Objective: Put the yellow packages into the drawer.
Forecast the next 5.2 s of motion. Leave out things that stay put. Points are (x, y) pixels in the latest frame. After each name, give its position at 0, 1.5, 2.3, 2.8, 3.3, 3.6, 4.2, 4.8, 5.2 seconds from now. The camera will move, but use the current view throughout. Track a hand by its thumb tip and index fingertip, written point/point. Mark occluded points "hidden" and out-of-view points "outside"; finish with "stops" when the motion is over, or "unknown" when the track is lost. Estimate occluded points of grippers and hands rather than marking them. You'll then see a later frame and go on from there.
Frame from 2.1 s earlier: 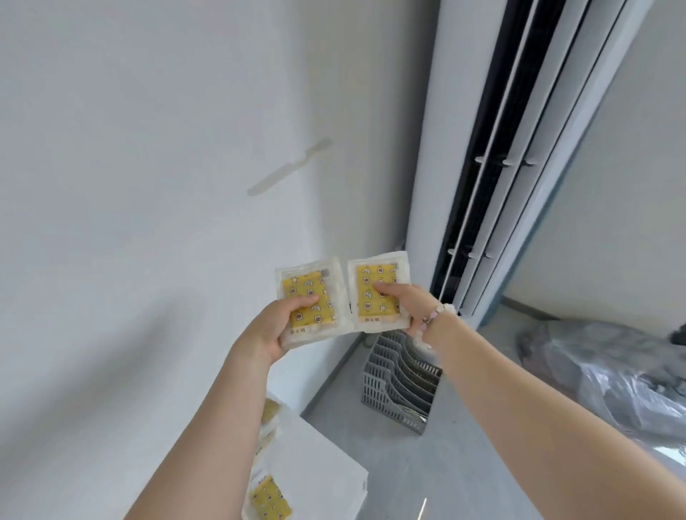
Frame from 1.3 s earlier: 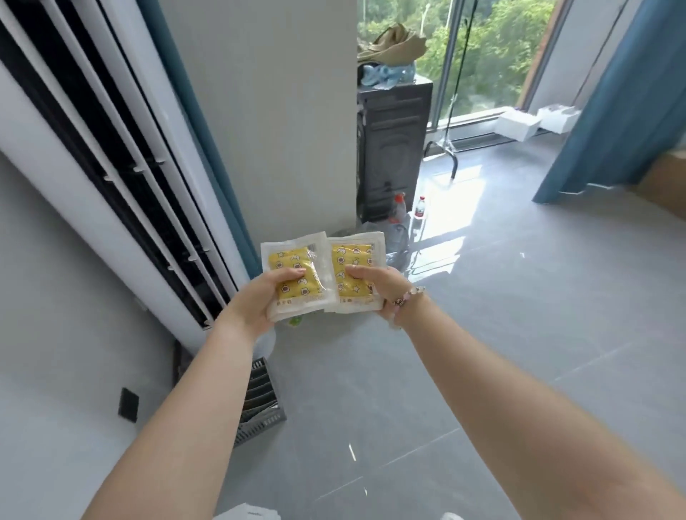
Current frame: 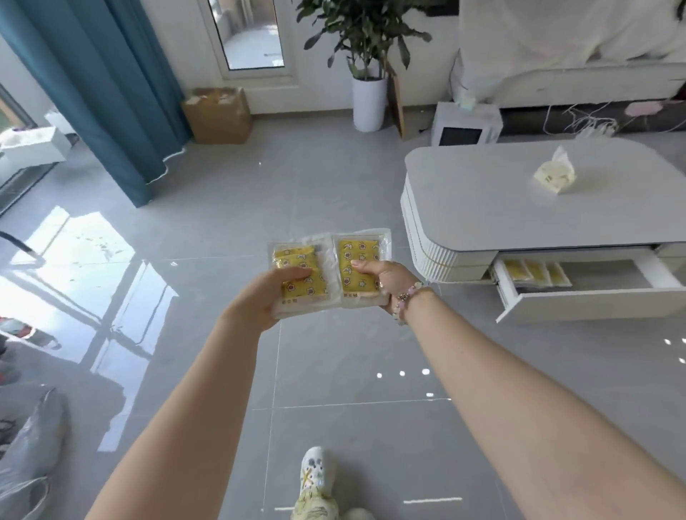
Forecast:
yellow patterned package: (303, 273) (595, 225) outside outside outside outside (649, 271) (600, 280) (588, 281)
small stack of yellow packages: (361, 267) (641, 258) outside outside outside outside (682, 266) (620, 276) (607, 278)
left hand: (311, 273)/(316, 269) (600, 234)/(603, 234) outside outside outside outside (659, 271)/(650, 274) (620, 271)/(580, 282) (595, 280)/(577, 278)
right hand: (350, 267)/(347, 266) (622, 253)/(618, 257) outside outside outside outside (665, 267)/(658, 276) (608, 278)/(606, 281) (594, 282)/(592, 281)

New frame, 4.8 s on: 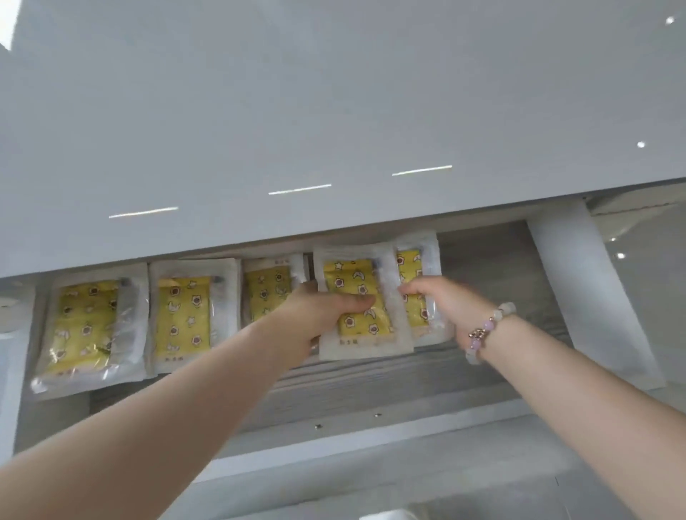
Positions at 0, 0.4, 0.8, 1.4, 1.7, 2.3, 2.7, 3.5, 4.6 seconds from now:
yellow patterned package: (359, 301) (356, 283) (354, 288) (359, 293) (313, 275) (278, 297) (276, 297) (278, 299) hidden
yellow patterned package: hidden hidden hidden hidden (350, 307) (341, 309) (341, 309) (356, 296) (270, 294)
small stack of yellow packages: (416, 287) (402, 275) (399, 287) (403, 291) (392, 282) stops
left hand: (391, 296)/(342, 283) (369, 284)/(342, 267) (366, 287)/(329, 246) (350, 281)/(328, 242) (298, 257)/(318, 246) (276, 303)/(269, 285) (285, 318)/(286, 268) (287, 313)/(295, 261) (268, 336)/(284, 297)
right hand: (394, 282)/(394, 289) (378, 281)/(385, 267) (381, 288)/(396, 274) (382, 287)/(420, 248) (356, 278)/(373, 291) (285, 300)/(315, 309) (276, 295)/(314, 295) (371, 264)/(389, 274) (283, 269)/(306, 261)

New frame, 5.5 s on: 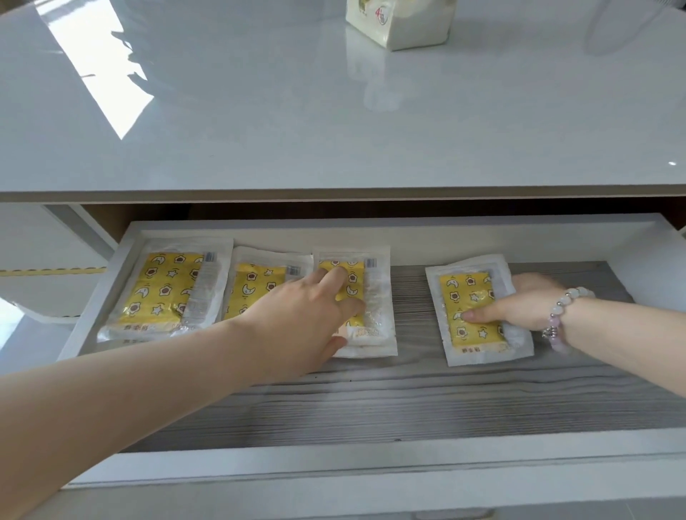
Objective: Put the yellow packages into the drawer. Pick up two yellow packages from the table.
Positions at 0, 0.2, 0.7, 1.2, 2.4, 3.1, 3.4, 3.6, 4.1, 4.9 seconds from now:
small stack of yellow packages: (476, 310) (482, 299) (408, 281) (406, 278) (270, 292) (263, 302) (260, 302) (264, 300) (207, 208) hidden
left hand: (359, 326)/(379, 289) (357, 326)/(377, 287) (373, 333)/(375, 305) (324, 302)/(353, 307) (230, 291)/(278, 282) (251, 310)/(257, 268) (243, 325)/(228, 311) (261, 307)/(254, 279) (194, 87)/(216, 91) unknown
right hand: (457, 321)/(478, 312) (464, 304)/(475, 297) (366, 277)/(403, 273) (385, 268)/(417, 249) (296, 283)/(299, 285) (277, 333)/(268, 268) (275, 334)/(262, 270) (271, 330)/(266, 269) (250, 93)/(259, 114) unknown

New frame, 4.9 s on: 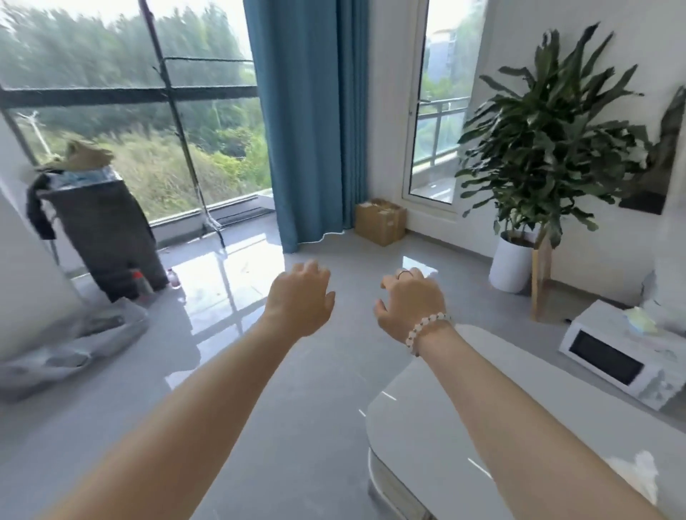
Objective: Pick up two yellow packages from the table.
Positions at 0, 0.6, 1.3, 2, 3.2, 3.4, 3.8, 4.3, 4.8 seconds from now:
left hand: (334, 285)/(326, 270) (73, 296)/(59, 278) outside outside outside unknown
right hand: (377, 292)/(381, 280) (120, 283)/(127, 264) outside outside outside outside unknown

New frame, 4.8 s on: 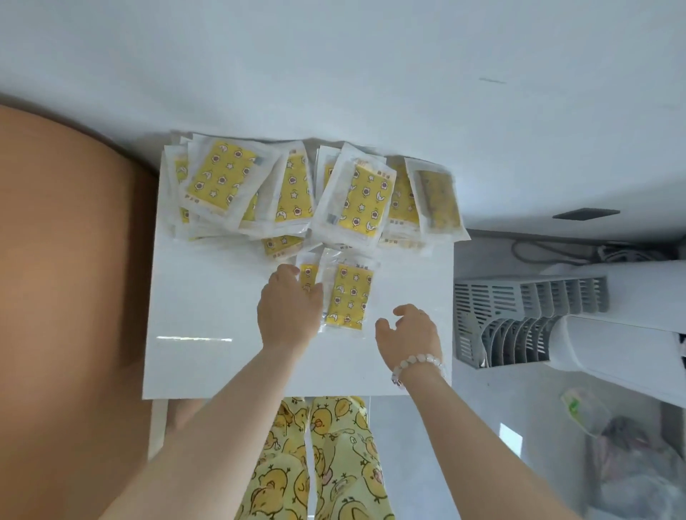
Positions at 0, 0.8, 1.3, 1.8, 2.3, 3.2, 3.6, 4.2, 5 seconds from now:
yellow patterned package: (347, 295) (357, 301) (387, 298) (387, 288) (404, 272) (406, 297) (396, 302) (369, 336) hidden
yellow patterned package: (309, 279) (309, 279) (309, 279) (309, 279) (309, 279) (318, 297) (293, 291) (358, 294) (375, 290)
left hand: (316, 279)/(294, 269) (350, 287)/(337, 294) (383, 291)/(371, 299) (382, 274)/(381, 276) (313, 285)/(271, 288) (320, 308)/(312, 305) (283, 309)/(284, 298) (360, 270)/(359, 267) (395, 252)/(389, 234)
right hand: (385, 313)/(395, 304) (392, 310)/(393, 305) (405, 285)/(398, 293) (379, 279)/(375, 277) (395, 266)/(393, 262) (397, 289)/(396, 287) (392, 291)/(390, 291) (406, 236)/(356, 267) (360, 285)/(360, 279)

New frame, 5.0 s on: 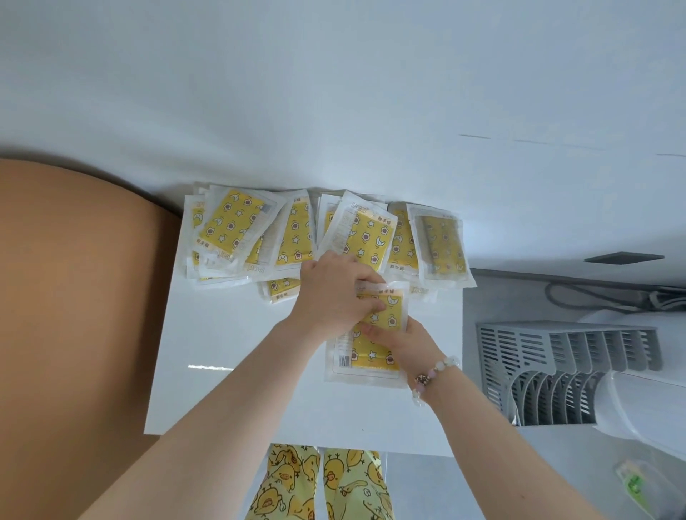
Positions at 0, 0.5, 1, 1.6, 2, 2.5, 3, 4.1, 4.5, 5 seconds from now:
yellow patterned package: (372, 332) (418, 332) (428, 332) (424, 316) (413, 305) hidden hidden hidden hidden hidden
yellow patterned package: (362, 235) (364, 241) (363, 240) (356, 237) (333, 233) (383, 298) (385, 308) (421, 320) (419, 314) hidden
yellow patterned package: hidden hidden hidden hidden hidden (343, 238) (343, 238) (343, 246) (371, 272) (377, 285)
yellow patterned package: (442, 244) (442, 244) (454, 253) (476, 302) stops
left hand: (391, 294)/(387, 274) (365, 236)/(323, 215) (371, 244)/(325, 219) (362, 233)/(351, 234) (340, 233)/(329, 223) (391, 298)/(377, 290) (393, 300)/(352, 279) (355, 241)/(313, 221) (387, 267)/(369, 232) (399, 285)/(337, 202)
right hand: (355, 326)/(356, 319) (397, 328)/(397, 321) (404, 329)/(405, 320) (403, 312)/(401, 303) (404, 301)/(399, 294) (418, 261)/(375, 268) (375, 289)/(370, 291) (418, 299)/(411, 303) (407, 288)/(394, 290) (379, 247)/(356, 260)

